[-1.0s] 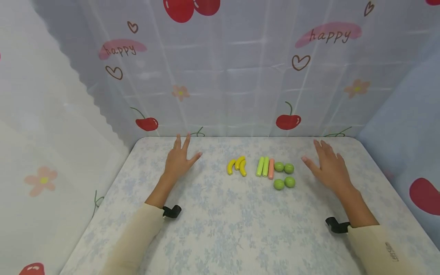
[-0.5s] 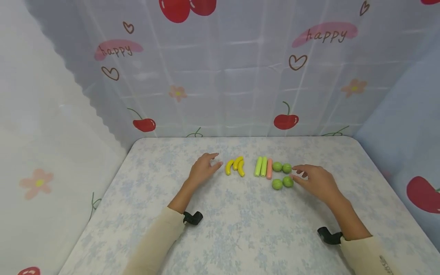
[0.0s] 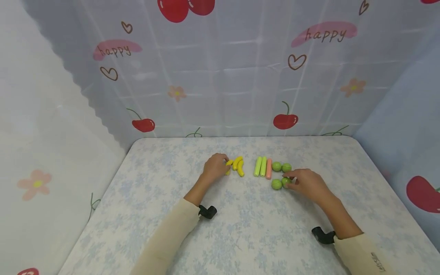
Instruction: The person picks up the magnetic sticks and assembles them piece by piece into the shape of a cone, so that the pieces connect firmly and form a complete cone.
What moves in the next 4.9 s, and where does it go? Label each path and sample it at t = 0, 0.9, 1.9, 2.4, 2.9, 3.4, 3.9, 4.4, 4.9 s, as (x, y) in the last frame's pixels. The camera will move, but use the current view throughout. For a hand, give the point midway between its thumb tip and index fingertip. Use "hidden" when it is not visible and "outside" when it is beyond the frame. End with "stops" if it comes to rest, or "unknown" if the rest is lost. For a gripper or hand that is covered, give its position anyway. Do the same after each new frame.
yellow curved magnetic stick: (228, 166) (218, 179) (228, 202) (231, 206) (232, 214) (232, 211) (233, 212) (233, 211) (232, 206)
green magnetic ball: (287, 182) (288, 177) (240, 190) (239, 192) (237, 195) (234, 193) (235, 193) (233, 191) (230, 187)
left hand: (232, 164) (225, 178) (236, 200) (239, 203) (238, 203) (237, 200) (237, 200) (236, 196) (233, 192)
right hand: (286, 182) (288, 178) (241, 191) (240, 192) (238, 194) (247, 171) (241, 168) (241, 174) (243, 175)

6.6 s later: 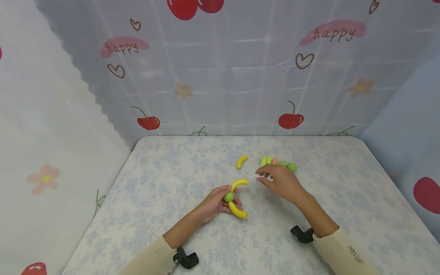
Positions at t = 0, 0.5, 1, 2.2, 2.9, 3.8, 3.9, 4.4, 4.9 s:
yellow curved magnetic stick: (236, 212) (237, 211) (237, 210) (240, 215) (245, 223) stops
yellow curved magnetic stick: (239, 183) (238, 181) (238, 181) (240, 184) (231, 198) (227, 202) stops
green magnetic ball: (229, 196) (229, 195) (229, 196) (232, 201) (230, 213) stops
green magnetic ball: (279, 185) (279, 185) (278, 184) (254, 185) (243, 188) (238, 190) stops
right hand: (259, 178) (279, 179) (278, 185) (255, 186) (244, 188) (244, 162) (243, 164) (243, 167) (243, 170)

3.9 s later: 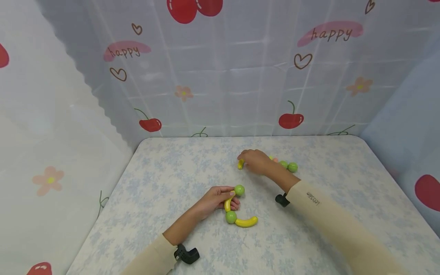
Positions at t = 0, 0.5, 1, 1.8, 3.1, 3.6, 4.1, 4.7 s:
yellow curved magnetic stick: (247, 223) (247, 223) (246, 221) (246, 220) (262, 217) (261, 218) (261, 216) (262, 210)
yellow curved magnetic stick: (228, 202) (228, 202) (227, 201) (226, 201) (234, 212) (233, 214) (233, 215) (239, 222)
yellow curved magnetic stick: (241, 163) (240, 165) (243, 168) (252, 187) (247, 189) (243, 190) (241, 189) (236, 193)
green magnetic ball: (231, 217) (231, 217) (230, 215) (230, 214) (247, 223) (247, 223) (247, 222) (255, 221)
green magnetic ball: (239, 190) (239, 190) (237, 188) (237, 187) (235, 195) (233, 199) (230, 199) (229, 206)
right hand: (244, 164) (244, 167) (244, 171) (252, 189) (261, 192) (267, 212) (266, 209) (263, 203)

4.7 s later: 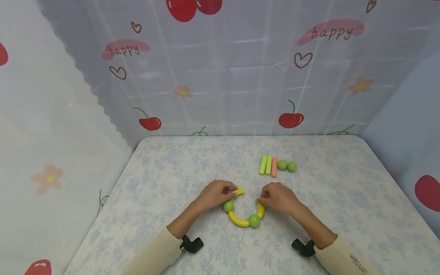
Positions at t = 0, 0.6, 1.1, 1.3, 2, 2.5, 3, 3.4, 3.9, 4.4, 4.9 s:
green magnetic ball: (291, 166) (292, 166) (292, 166) (292, 167) (291, 164) (279, 167) (261, 180) (252, 188) (248, 190) stops
right hand: (262, 203) (282, 172) (290, 166) (290, 168) (291, 164) (280, 168) (263, 180) (253, 188) (250, 190) (262, 200) (262, 204)

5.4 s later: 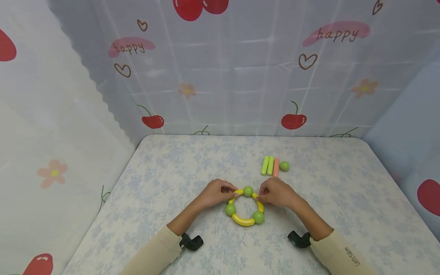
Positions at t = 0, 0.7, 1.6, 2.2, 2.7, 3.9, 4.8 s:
pink straight magnetic stick: (276, 167) (276, 167) (275, 168) (276, 169) (276, 172) (257, 175) (252, 181)
right hand: (261, 200) (260, 200) (281, 174) (280, 178) (281, 181) (257, 181) (254, 190)

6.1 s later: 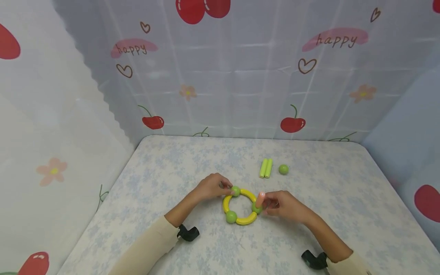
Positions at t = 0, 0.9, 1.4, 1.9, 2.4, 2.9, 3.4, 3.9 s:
yellow curved magnetic stick: (226, 202) (233, 192) stops
green magnetic ball: (231, 217) (226, 207) stops
green magnetic ball: (235, 191) (244, 190) stops
pink straight magnetic stick: (260, 200) (256, 207) stops
lime green straight magnetic stick: (268, 169) (268, 169) (267, 167) (267, 168) (268, 178) (266, 176) (257, 168) (248, 175)
right hand: (263, 210) (272, 182) (269, 169) (271, 174) (274, 186) (270, 184) (258, 175) (250, 181)

